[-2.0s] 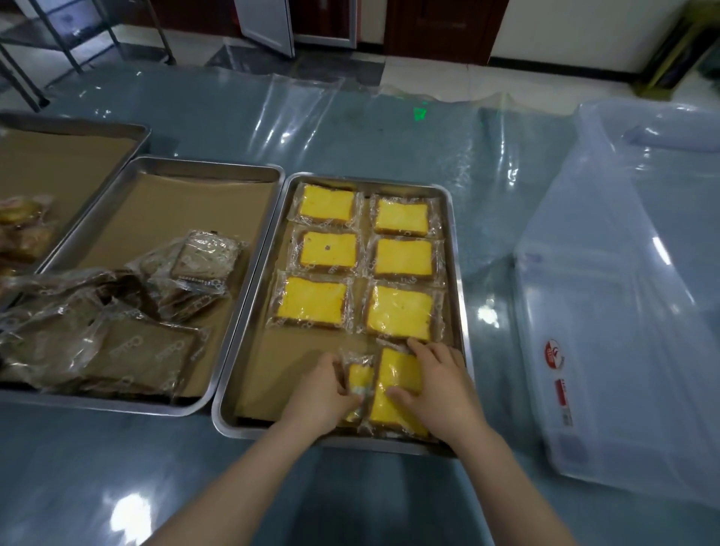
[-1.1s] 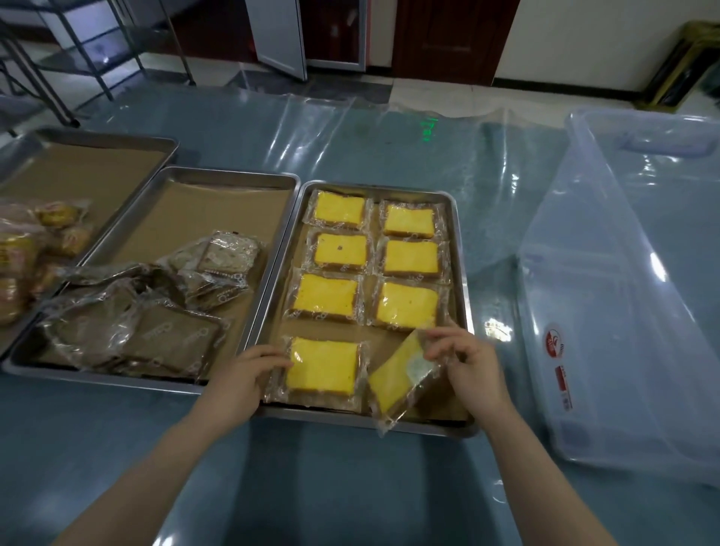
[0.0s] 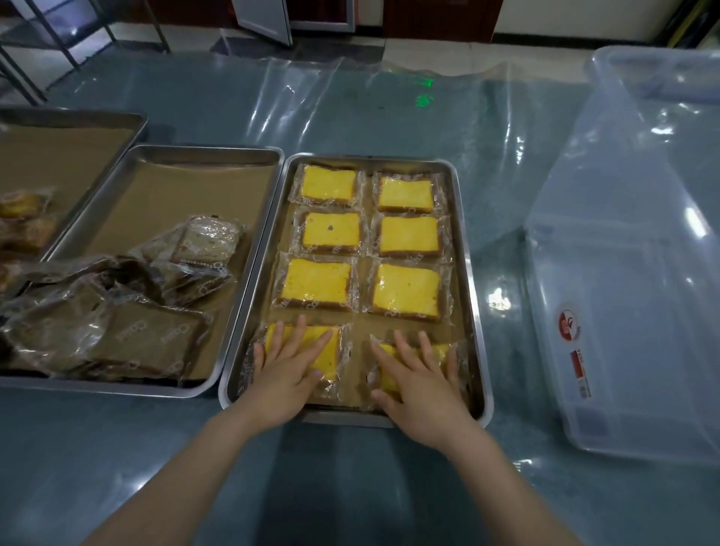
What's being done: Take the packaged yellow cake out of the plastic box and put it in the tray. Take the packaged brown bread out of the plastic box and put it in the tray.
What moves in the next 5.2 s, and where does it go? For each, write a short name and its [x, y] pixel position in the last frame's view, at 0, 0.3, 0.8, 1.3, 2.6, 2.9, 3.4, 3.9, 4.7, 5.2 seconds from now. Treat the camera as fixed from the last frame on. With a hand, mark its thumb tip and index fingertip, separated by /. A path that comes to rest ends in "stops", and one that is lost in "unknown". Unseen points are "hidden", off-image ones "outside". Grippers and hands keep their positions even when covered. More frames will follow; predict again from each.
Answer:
packaged brown bread: [208, 242] [208, 242] [208, 242] [208, 242] [208, 242] [208, 242] [208, 242] [208, 242] [204, 226] [207, 201]
packaged brown bread: [79, 272] [79, 272] [79, 272] [79, 272] [79, 272] [79, 272] [79, 272] [79, 272] [84, 265] [118, 262]
left hand: [318, 364]/[327, 322] [313, 360]/[323, 322] [351, 332]/[349, 290] [351, 323]/[345, 285] [330, 264]/[325, 220] [252, 285]/[239, 228] outside outside [65, 298]/[74, 274] [80, 250]/[106, 240]
right hand: [373, 384]/[373, 332] [384, 336]/[387, 299] [372, 326]/[380, 281] [390, 292]/[393, 272] [367, 247]/[379, 216] [291, 257]/[301, 228] [22, 339]/[39, 314] [98, 368]/[154, 298] [155, 215]/[162, 215] [175, 176]/[184, 161]

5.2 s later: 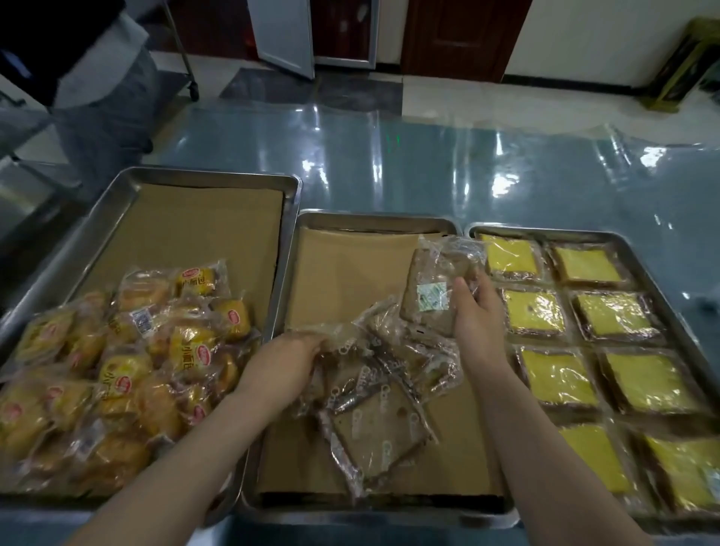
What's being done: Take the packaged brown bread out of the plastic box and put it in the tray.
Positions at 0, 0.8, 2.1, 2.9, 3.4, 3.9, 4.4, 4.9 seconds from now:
packaged brown bread: [441, 288] [410, 241] [418, 245] stops
packaged brown bread: [330, 351] [337, 252] [338, 253] [339, 245] stops
packaged brown bread: [407, 347] [407, 347] [407, 347] [390, 354] [349, 307] [335, 301] stops
packaged brown bread: hidden [381, 280] [378, 293] [410, 301] [429, 311] [425, 303] [424, 298] [417, 300]
left hand: [314, 347]/[332, 331] [353, 283]/[345, 246] [384, 316]/[367, 252] [376, 319]/[370, 309] [331, 327]/[307, 281] [373, 332]/[355, 291] [372, 328]/[360, 287] [364, 278]/[350, 250]
right hand: [456, 276]/[456, 258] [424, 246]/[415, 227] [376, 293]/[386, 273] [385, 330]/[386, 291] [402, 333]/[416, 294] [388, 339]/[398, 297] [390, 327]/[396, 292] [401, 271]/[408, 247]

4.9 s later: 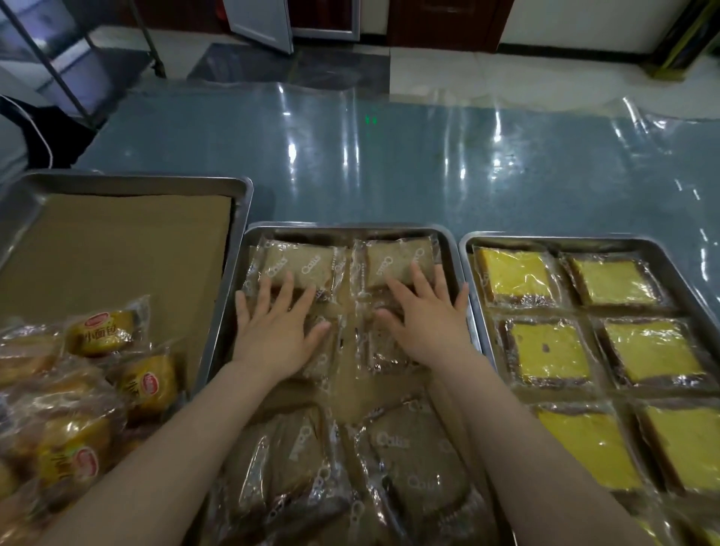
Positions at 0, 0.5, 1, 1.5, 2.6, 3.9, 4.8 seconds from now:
packaged brown bread: [281, 464] [281, 464] [281, 464] [277, 477] [262, 465] stops
packaged brown bread: [416, 459] [416, 459] [416, 459] [402, 497] [415, 435] [415, 435] [413, 429]
packaged brown bread: [343, 531] [343, 531] [343, 531] [343, 531] outside outside outside
packaged brown bread: hidden hidden hidden hidden [288, 507] outside outside
left hand: [328, 318]/[311, 276] [329, 355]/[316, 303] [310, 413]/[295, 345] [300, 521]/[296, 451] outside/[261, 518] outside outside/[278, 519]
right hand: [377, 304]/[386, 270] [373, 345]/[382, 294] [398, 400]/[402, 361] [402, 524]/[387, 455] outside/[408, 496] outside/[388, 538] [380, 504]/[387, 433]

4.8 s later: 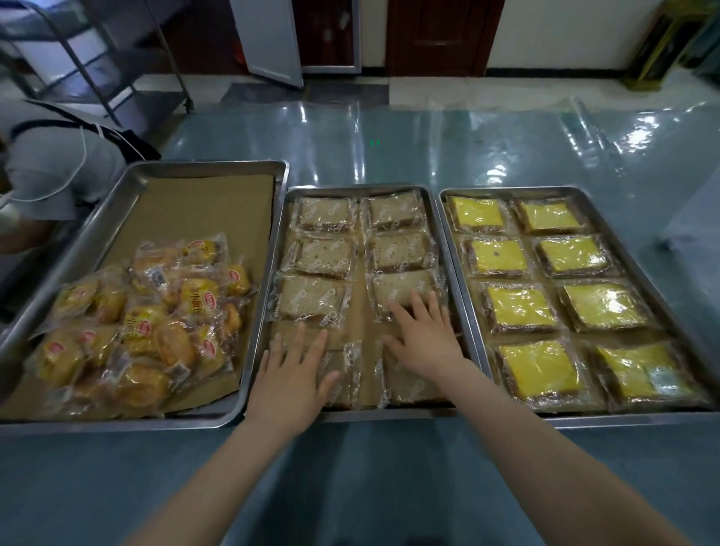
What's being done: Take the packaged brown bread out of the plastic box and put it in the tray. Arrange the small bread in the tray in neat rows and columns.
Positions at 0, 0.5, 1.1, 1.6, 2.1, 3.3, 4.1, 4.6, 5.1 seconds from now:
small bread in yellow-printed wrapper: [199, 251] [199, 251] [199, 251] [199, 251] [199, 251] [177, 235] [185, 217] [179, 211] [164, 204]
small bread in yellow-printed wrapper: [234, 278] [234, 278] [234, 278] [234, 278] [234, 278] [234, 278] [234, 278] [234, 278] [229, 249]
left hand: [336, 367]/[323, 324] [340, 348]/[332, 309] [352, 356]/[340, 313] [243, 335]/[235, 286] [64, 325]/[56, 274] [120, 225]/[124, 217] [152, 219]/[154, 193] [168, 225]/[159, 190] [169, 215]/[156, 185]
right hand: [384, 332]/[387, 294] [388, 344]/[391, 306] [382, 337]/[387, 298] [295, 317]/[303, 281] [164, 303]/[175, 264] [110, 196]/[151, 205] [162, 188]/[173, 176] [174, 186]/[179, 181] [203, 229]/[212, 224]

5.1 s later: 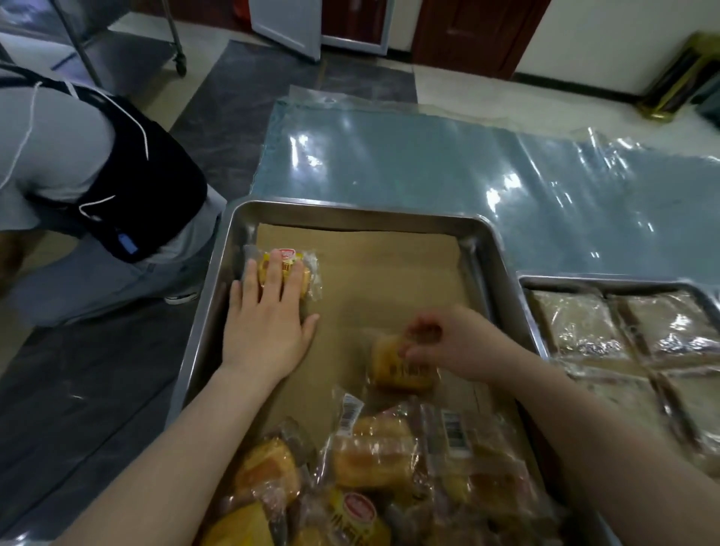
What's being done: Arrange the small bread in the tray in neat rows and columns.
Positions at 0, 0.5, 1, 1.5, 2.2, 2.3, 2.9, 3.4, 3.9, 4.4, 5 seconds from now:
small bread in yellow-printed wrapper: [283, 274] [282, 248] stops
small bread in yellow-printed wrapper: [402, 362] [401, 274] [365, 270] [373, 289] [352, 251] stops
small bread in yellow-printed wrapper: [372, 450] [372, 450] [372, 450] [372, 450] [372, 450] [372, 450] [366, 364] [388, 312] [393, 325] [431, 336] [444, 310]
left hand: [317, 308]/[295, 253] [320, 288]/[311, 231] [308, 287]/[301, 238] [316, 280]/[292, 224] [320, 290]/[306, 233] [318, 290]/[306, 229] [308, 277]/[304, 224] [365, 325]/[368, 312] [356, 315]/[349, 252] [338, 300]/[329, 243] [330, 299]/[319, 245]
right hand: [399, 351]/[400, 335] [399, 288]/[392, 272] [359, 281]/[357, 249] [391, 286]/[394, 285] [318, 290]/[338, 235] [327, 286]/[335, 234] [366, 364]/[358, 340] [388, 321]/[384, 298] [398, 337]/[418, 268] [451, 330]/[468, 304] [435, 339]/[423, 288]

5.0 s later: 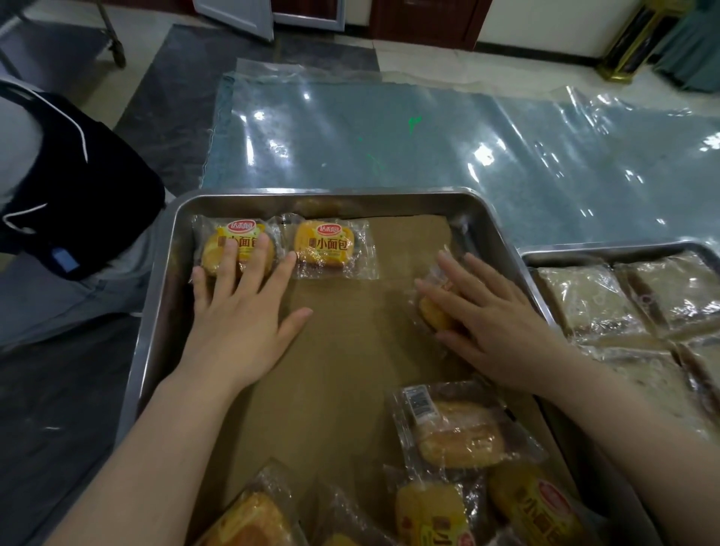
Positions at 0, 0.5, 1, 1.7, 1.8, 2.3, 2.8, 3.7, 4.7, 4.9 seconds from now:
small bread in yellow-printed wrapper: [442, 301] [422, 238] [417, 236] [422, 242] stops
small bread in yellow-printed wrapper: [459, 432] [459, 432] [459, 432] [455, 440] [457, 447] [417, 488] outside [412, 492] [251, 313] [246, 316]
left hand: [308, 304]/[288, 239] [309, 304]/[291, 241] [313, 309]/[298, 245] [297, 459]/[292, 372] [284, 524]/[281, 429] outside outside [381, 537]/[379, 490] [228, 396]/[186, 324] [231, 394]/[182, 315]
right hand: [438, 337]/[417, 278] [392, 252]/[389, 216] [356, 268]/[350, 222] [457, 518]/[423, 403] [457, 524]/[429, 412] [445, 534]/[427, 471] outside [487, 505]/[467, 435] [279, 328]/[304, 300] [254, 341]/[251, 279]

